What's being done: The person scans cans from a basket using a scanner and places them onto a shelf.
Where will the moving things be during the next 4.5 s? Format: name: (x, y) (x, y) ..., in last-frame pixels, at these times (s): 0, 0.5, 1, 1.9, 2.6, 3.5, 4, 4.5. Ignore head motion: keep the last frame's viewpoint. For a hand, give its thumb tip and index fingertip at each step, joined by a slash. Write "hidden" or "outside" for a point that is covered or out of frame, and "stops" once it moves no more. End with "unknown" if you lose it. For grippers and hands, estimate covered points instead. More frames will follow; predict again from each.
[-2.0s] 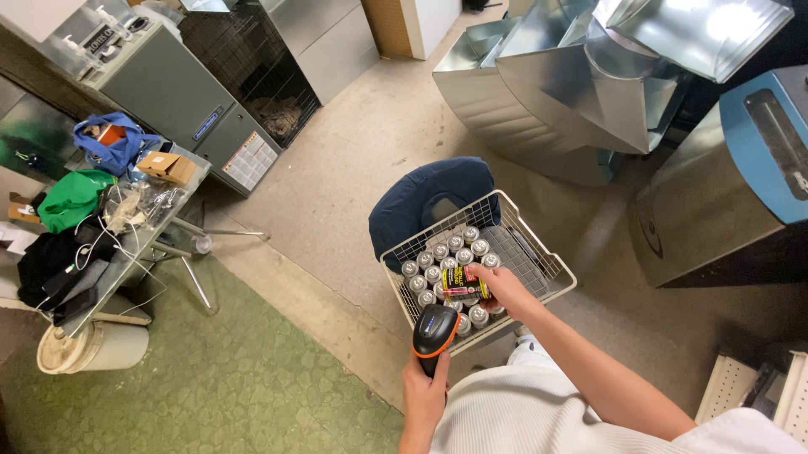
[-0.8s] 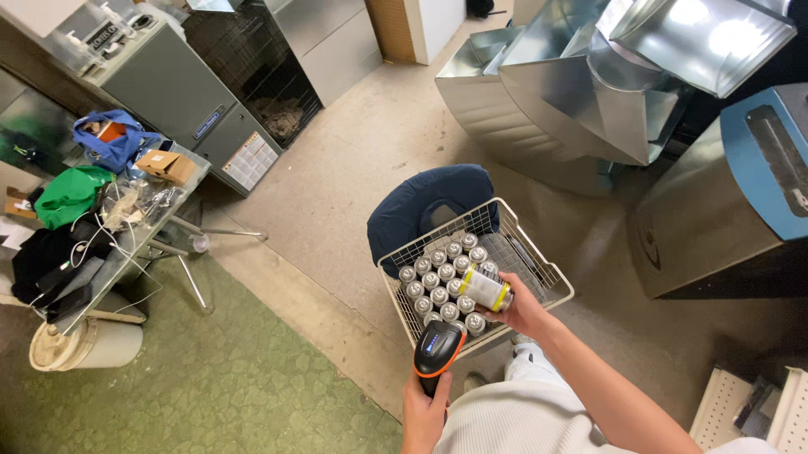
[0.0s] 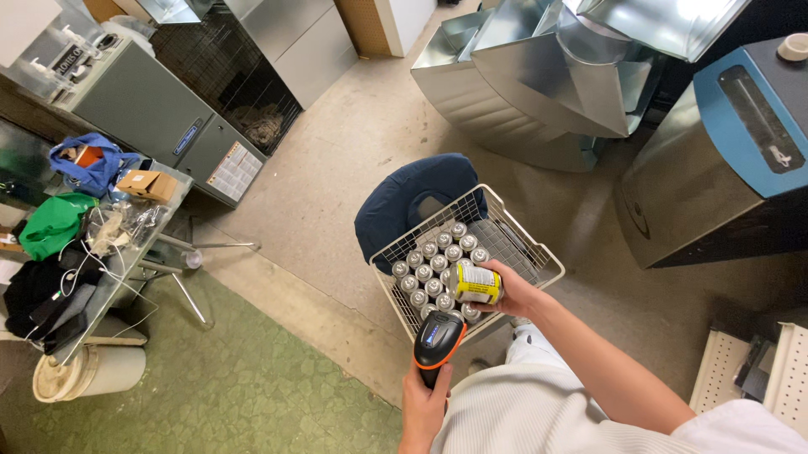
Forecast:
black and orange barcode scanner: (437, 340) (433, 346) (430, 345) (448, 339) (536, 328) hidden hidden (728, 276)
yellow and black labeled can: (476, 282) (476, 284) (468, 284) (492, 291) (624, 279) outside outside outside
left hand: (448, 366)/(444, 358) (442, 368)/(438, 361) (440, 369)/(436, 362) (456, 360)/(451, 354) (542, 356)/(534, 348) unknown
right hand: (480, 266)/(471, 278) (480, 264)/(467, 289) (480, 264)/(467, 290) (502, 271)/(488, 308) (621, 299)/(643, 282) outside outside outside

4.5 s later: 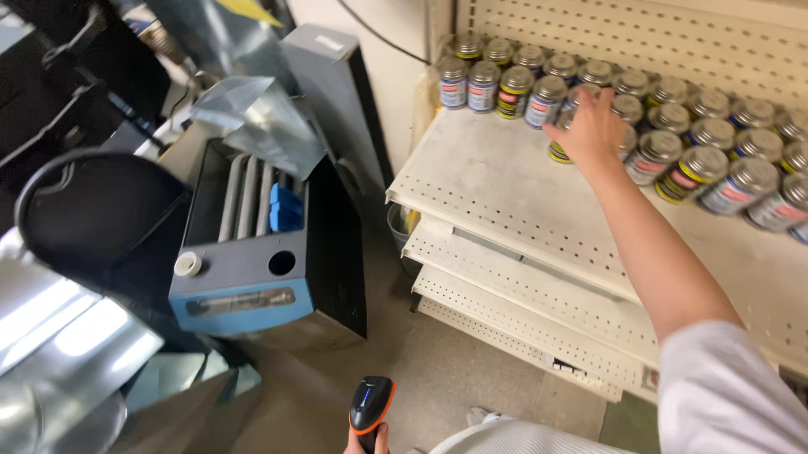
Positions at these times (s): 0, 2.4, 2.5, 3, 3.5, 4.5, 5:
black and orange barcode scanner: (370, 405) outside outside outside outside outside outside
left hand: (386, 424)/(367, 405) outside outside outside outside outside outside
right hand: (544, 132)/(577, 101) outside outside outside outside outside outside

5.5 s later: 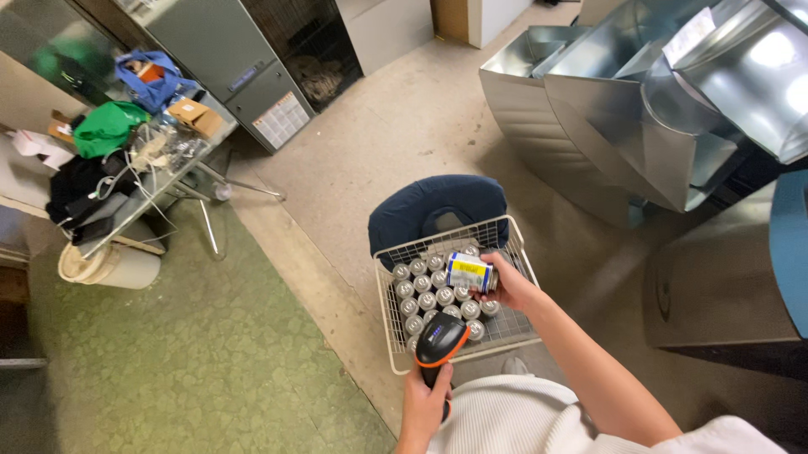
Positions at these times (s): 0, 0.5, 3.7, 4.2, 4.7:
black and orange barcode scanner: (439, 342) (433, 344) hidden hidden outside
blue and white labeled can: (471, 272) (480, 279) outside outside hidden

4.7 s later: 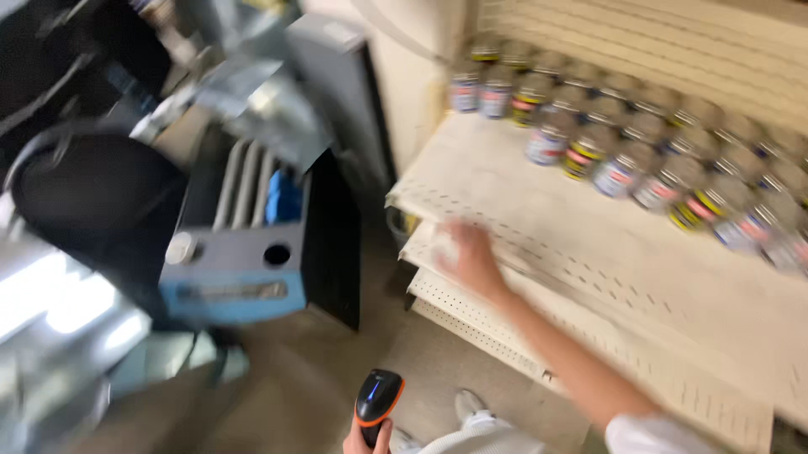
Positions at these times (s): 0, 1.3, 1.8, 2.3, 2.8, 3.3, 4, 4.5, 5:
black and orange barcode scanner: (376, 399) hidden hidden hidden outside outside outside outside outside
right hand: (442, 249)/(444, 230) outside outside outside outside outside outside outside outside

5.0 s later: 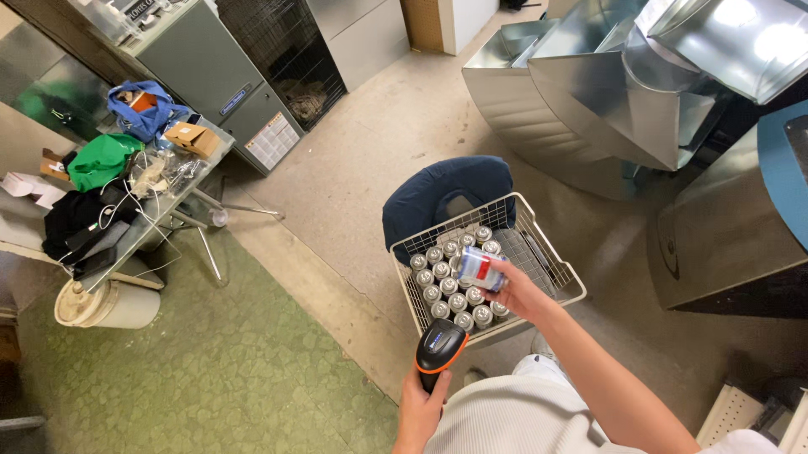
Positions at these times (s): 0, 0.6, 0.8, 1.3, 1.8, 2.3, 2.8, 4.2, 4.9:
black and orange barcode scanner: (439, 348) (446, 352) (446, 349) (447, 347) (438, 343) (437, 342) (435, 327) (640, 309) (743, 310)
blue and white labeled can: (481, 270) (491, 283) (486, 281) (490, 278) (472, 286) (487, 273) (481, 284) outside outside
left hand: (448, 371)/(443, 367) (453, 374)/(449, 370) (454, 372)/(449, 362) (453, 370)/(449, 357) (445, 366)/(439, 350) (443, 365)/(438, 353) (443, 348)/(437, 326) (636, 328)/(633, 311) (730, 327)/(737, 308)
right hand: (491, 259)/(474, 264) (496, 266)/(478, 267) (501, 268)/(484, 274) (504, 261)/(483, 286) (481, 274)/(472, 284) (498, 264)/(471, 271) (489, 266)/(475, 293) outside outside

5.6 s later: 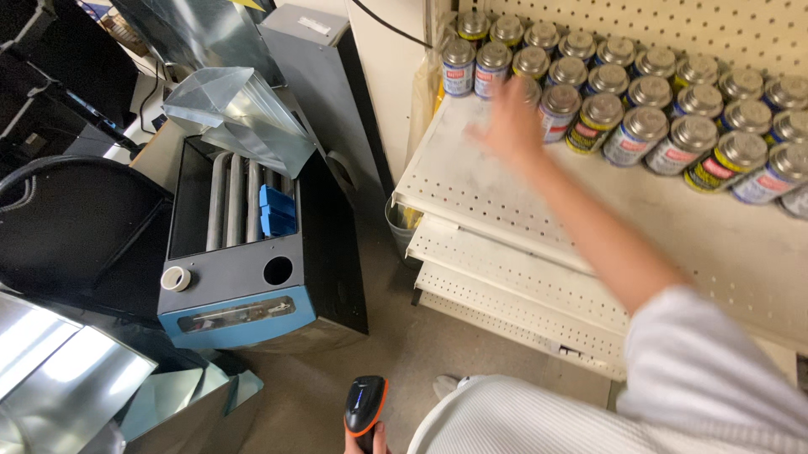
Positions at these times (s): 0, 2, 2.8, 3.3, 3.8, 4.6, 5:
black and orange barcode scanner: (365, 406) hidden outside outside outside outside outside
right hand: (466, 140)/(495, 98) outside outside outside outside outside outside

